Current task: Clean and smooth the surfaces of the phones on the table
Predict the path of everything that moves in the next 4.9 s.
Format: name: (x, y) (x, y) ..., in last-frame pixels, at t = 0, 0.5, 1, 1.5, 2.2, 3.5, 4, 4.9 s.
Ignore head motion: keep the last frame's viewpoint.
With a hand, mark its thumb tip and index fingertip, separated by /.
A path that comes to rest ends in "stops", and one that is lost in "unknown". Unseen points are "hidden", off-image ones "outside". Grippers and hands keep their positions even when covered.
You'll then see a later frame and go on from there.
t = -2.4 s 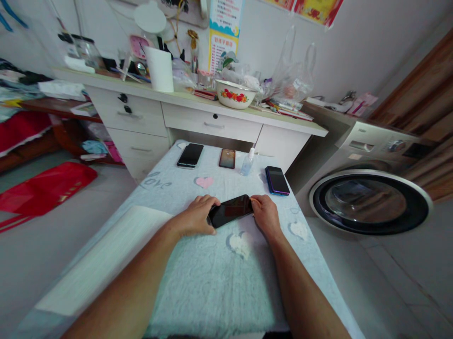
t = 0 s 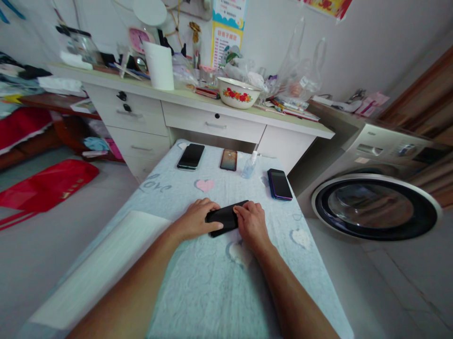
left hand: (220, 225)/(221, 213) (213, 203)/(219, 204) (212, 204)/(217, 205) (212, 206)/(217, 206) (213, 205)/(218, 206) (213, 198)/(217, 201) (209, 191)/(213, 193) (209, 191)/(213, 193)
right hand: (238, 213)/(233, 209) (232, 215)/(225, 214) (224, 218)/(217, 215) (242, 206)/(237, 204) (250, 204)/(246, 202) (247, 207)/(240, 204) (234, 212)/(228, 210) (214, 218)/(209, 220)

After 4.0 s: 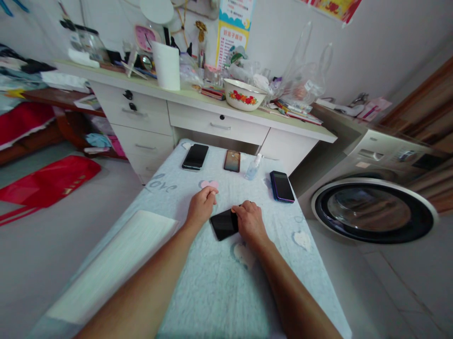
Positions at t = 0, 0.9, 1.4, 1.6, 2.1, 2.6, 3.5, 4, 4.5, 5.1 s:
right hand: (238, 213)/(231, 210) (219, 219)/(214, 220) (223, 217)/(217, 216) (233, 212)/(226, 211) (249, 206)/(242, 203) (253, 205)/(247, 202) (221, 218)/(216, 218) (215, 222)/(210, 223) (225, 233)/(216, 238) (218, 224)/(209, 221)

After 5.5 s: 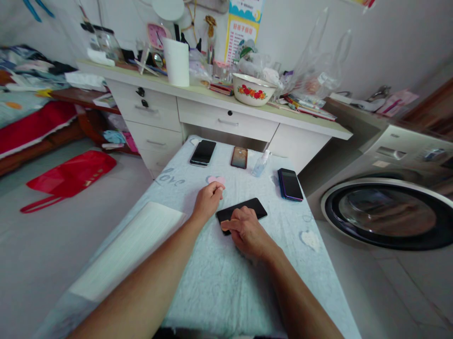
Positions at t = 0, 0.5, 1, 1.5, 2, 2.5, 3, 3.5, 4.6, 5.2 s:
right hand: (233, 230)/(223, 232) (226, 229)/(224, 233) (232, 235)/(231, 243) (234, 222)/(229, 225) (229, 223)/(225, 223) (251, 212)/(244, 209) (241, 214)/(235, 211) (231, 219)/(226, 217) (244, 214)/(240, 212) (248, 215)/(239, 212)

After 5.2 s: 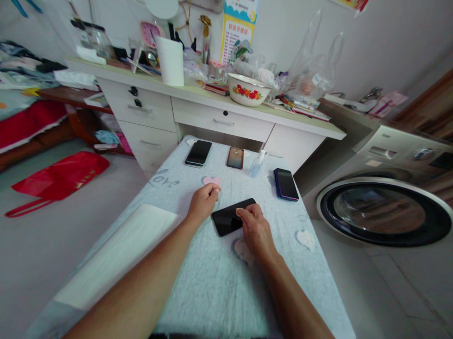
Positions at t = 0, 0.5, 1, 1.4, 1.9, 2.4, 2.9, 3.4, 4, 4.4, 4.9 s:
right hand: (243, 216)/(235, 213) (239, 223)/(231, 223) (242, 218)/(236, 217) (242, 217)/(237, 219) (236, 222)/(231, 224) (229, 224)/(224, 226) (252, 210)/(247, 210) (239, 215)/(236, 221) (234, 214)/(228, 216) (250, 204)/(245, 205) (257, 203)/(252, 204)

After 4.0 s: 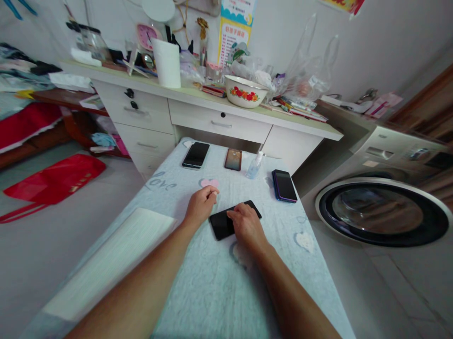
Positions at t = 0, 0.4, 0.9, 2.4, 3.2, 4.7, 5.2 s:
right hand: (233, 217)/(227, 219) (249, 206)/(244, 207) (256, 205)/(250, 206) (251, 204)/(247, 206) (229, 214)/(225, 217) (224, 222)/(220, 226) (224, 223)/(220, 227)

